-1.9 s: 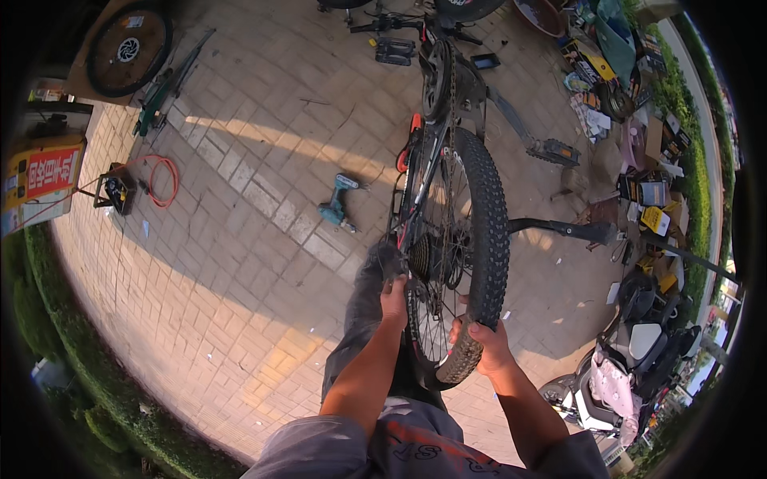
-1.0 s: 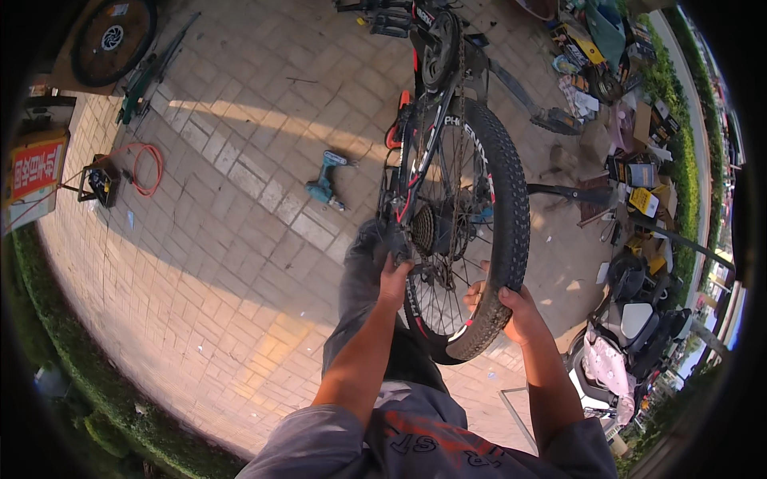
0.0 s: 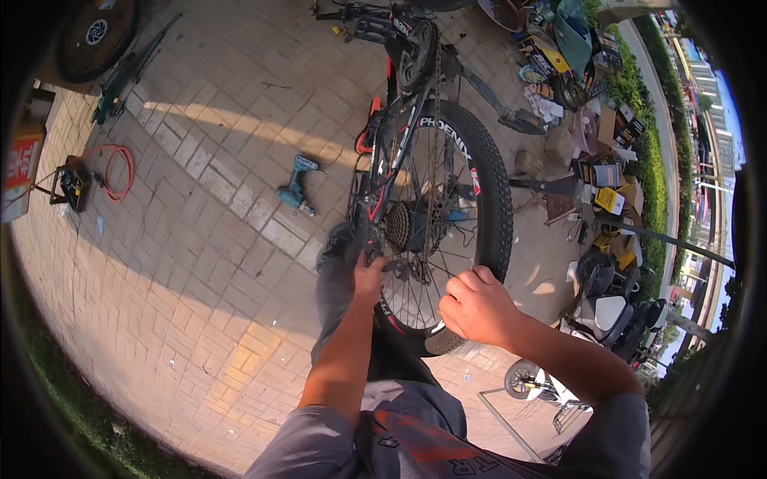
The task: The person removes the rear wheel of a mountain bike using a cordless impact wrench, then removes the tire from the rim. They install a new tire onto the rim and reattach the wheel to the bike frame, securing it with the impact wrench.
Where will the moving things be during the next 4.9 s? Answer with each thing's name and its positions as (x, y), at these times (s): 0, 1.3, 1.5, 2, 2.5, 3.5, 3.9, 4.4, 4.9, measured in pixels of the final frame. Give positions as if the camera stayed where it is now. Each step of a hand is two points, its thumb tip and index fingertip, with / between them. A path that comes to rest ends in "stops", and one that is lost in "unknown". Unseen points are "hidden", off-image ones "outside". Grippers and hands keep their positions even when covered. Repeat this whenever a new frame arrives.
wheel with white and red rim lettering: (436, 225) (479, 240) (493, 245) (478, 255) (508, 275) (506, 364) (492, 394) (481, 407) (500, 374)
left hand: (383, 259)/(379, 250) (367, 249)/(368, 249) (369, 232)/(369, 248) (415, 231)/(417, 232) (403, 235)/(401, 238) (347, 226)/(341, 216) (231, 288)/(227, 287) (393, 331)/(382, 311) (474, 307)/(464, 295)
right hand: (453, 309)/(461, 301) (545, 302)/(526, 271) (553, 357)/(538, 316) (527, 379)/(516, 342) (585, 398)/(564, 357) outside/(552, 446) (514, 428)/(512, 420) (504, 423)/(499, 422) (523, 383)/(519, 383)

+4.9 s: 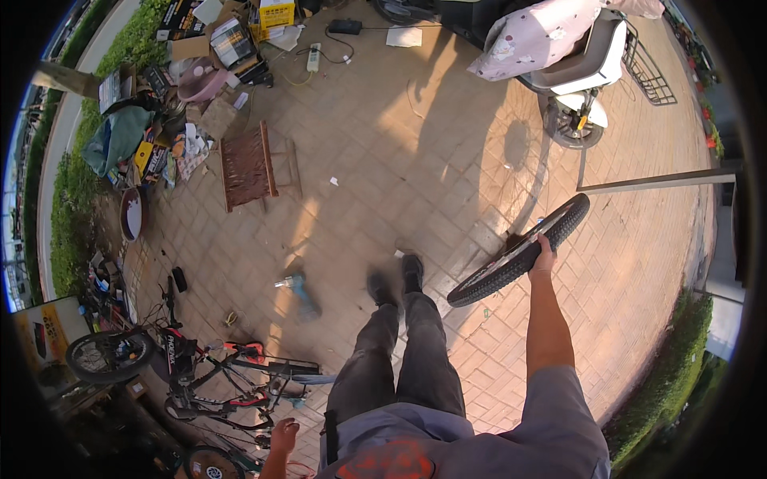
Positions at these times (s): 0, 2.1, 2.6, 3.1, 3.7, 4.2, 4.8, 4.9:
wheel with white and red rim lettering: (519, 250) (459, 217) stops
left hand: (298, 426)/(294, 421) outside outside outside outside outside (176, 468)/(174, 465) (165, 464)/(164, 460)
right hand: (542, 232)/(541, 234) outside (301, 459)/(299, 448) (236, 449)/(239, 448) (192, 458)/(191, 454) outside outside outside

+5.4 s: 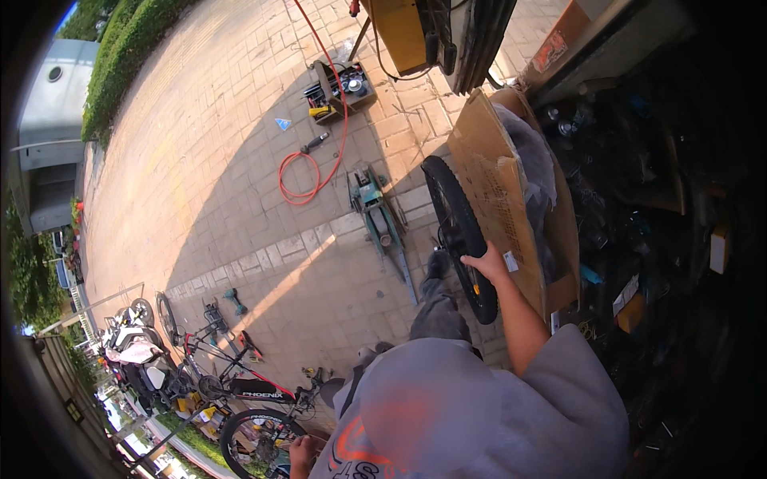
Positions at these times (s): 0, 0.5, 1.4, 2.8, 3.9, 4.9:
black wheel with orange reflector: (459, 239) (442, 246) (211, 294) (134, 261) (134, 264) (152, 279)
left hand: (308, 438)/(312, 438) (334, 427)/(338, 427) (184, 314)/(180, 312) (137, 311)/(138, 310) (143, 292)/(150, 294) (133, 295)/(135, 295)
right hand: (465, 258)/(475, 244) (440, 284)/(447, 264) (173, 352)/(171, 324) (104, 266)/(106, 258) (100, 274)/(104, 269) (140, 270)/(144, 272)

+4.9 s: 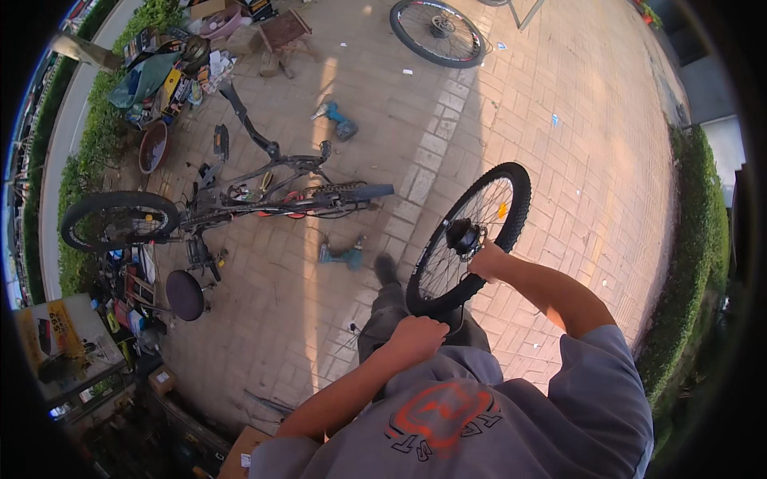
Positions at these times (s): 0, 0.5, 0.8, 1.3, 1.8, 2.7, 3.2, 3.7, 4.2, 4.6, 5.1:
black wheel with orange reflector: (469, 238) (463, 213) (464, 207) (461, 206) (461, 215) (458, 179) (365, 120) (263, 100) (248, 136) (247, 160) (243, 170)
left hand: (438, 342)/(437, 337) (467, 275)/(451, 254) (467, 268)/(448, 255) (472, 255)/(447, 243) (457, 256)/(447, 255) (392, 192)/(384, 188) (118, 147)/(114, 139) (74, 96)/(69, 108) (120, 133)/(119, 127) (162, 169)/(156, 154) (331, 205)/(322, 207)
right hand: (492, 277)/(483, 272) (456, 267)/(452, 260) (481, 252)/(492, 227) (456, 278)/(457, 258) (457, 269)/(451, 261) (484, 210)/(486, 213) (504, 109)/(508, 109) (351, 75)/(367, 78) (253, 88)/(289, 88) (242, 124)/(268, 123) (247, 128)/(272, 128)

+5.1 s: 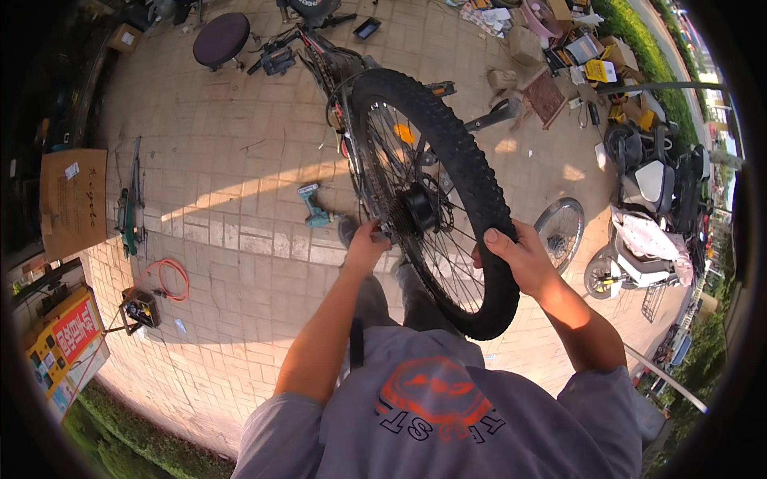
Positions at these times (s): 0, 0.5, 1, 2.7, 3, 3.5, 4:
black wheel with orange reflector: (429, 205) (437, 218) (436, 212) (492, 203) (492, 203) (458, 198) (452, 205)
left hand: (383, 239)/(377, 224) (366, 217)/(367, 228) (371, 217)/(370, 222) unknown
right hand: (489, 231)/(481, 237) (483, 226)/(476, 233) (485, 233)/(479, 239) (483, 260)/(469, 240) (483, 262)/(472, 237) (504, 268)/(484, 238) (516, 273)/(496, 245)

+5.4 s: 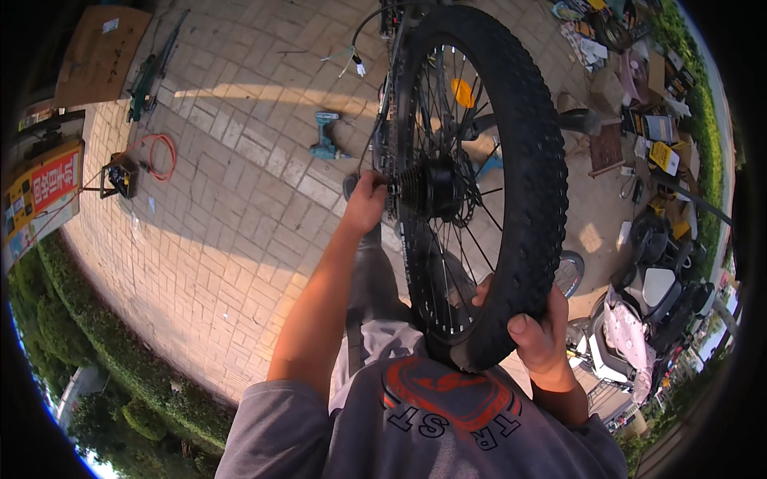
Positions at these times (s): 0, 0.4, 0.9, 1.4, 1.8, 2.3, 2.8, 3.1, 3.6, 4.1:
black wheel with orange reflector: (470, 189) (467, 188) (464, 188) (464, 189) (463, 189) (463, 189) (456, 186) (468, 174) (466, 182) (463, 180)
left hand: (380, 175)/(378, 178) (381, 176)/(379, 179) (384, 177)/(380, 177) (386, 181)/(381, 180) (387, 178)/(383, 176) (385, 190)/(384, 181) (433, 268)/(437, 257) (454, 363)/(462, 316) (467, 360)/(456, 297) (476, 361)/(459, 295)
right hand: (510, 325)/(504, 271) (511, 325)/(504, 272) (510, 324)/(502, 273) (512, 326)/(503, 274) (508, 327)/(501, 277) (510, 325)/(503, 272) (509, 302)/(500, 260) (484, 318)/(478, 251) (470, 180)/(466, 195) (453, 189)/(449, 191)

